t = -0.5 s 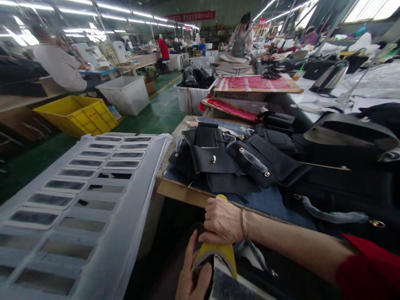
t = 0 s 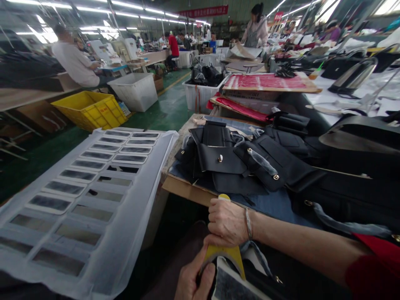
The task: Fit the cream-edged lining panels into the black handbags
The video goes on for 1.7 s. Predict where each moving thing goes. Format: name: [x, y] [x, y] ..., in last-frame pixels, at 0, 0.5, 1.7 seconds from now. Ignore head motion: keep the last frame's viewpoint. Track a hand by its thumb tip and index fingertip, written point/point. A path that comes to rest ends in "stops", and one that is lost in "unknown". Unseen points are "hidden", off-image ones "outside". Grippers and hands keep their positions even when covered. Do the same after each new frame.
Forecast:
yellow plastic scraper: [225, 246] [227, 248] [247, 278]
black handbag with cream-edged panel: [244, 280] [246, 284] outside
left hand: [209, 264]/[213, 245] [212, 267]/[215, 247] [220, 251]/[232, 253]
right hand: [202, 246]/[218, 233] [205, 244]/[219, 234] [227, 254]/[241, 265]

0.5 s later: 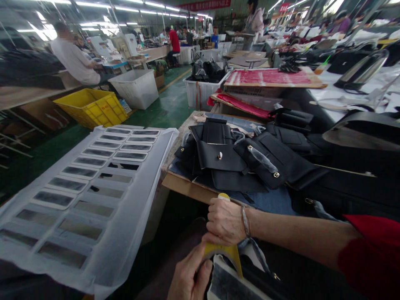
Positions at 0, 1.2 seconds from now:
yellow plastic scraper: [225, 244] [244, 274]
black handbag with cream-edged panel: [242, 280] outside
left hand: [209, 263]/[213, 243] [217, 248]/[229, 250]
right hand: [203, 240]/[217, 231] [225, 251]/[238, 261]

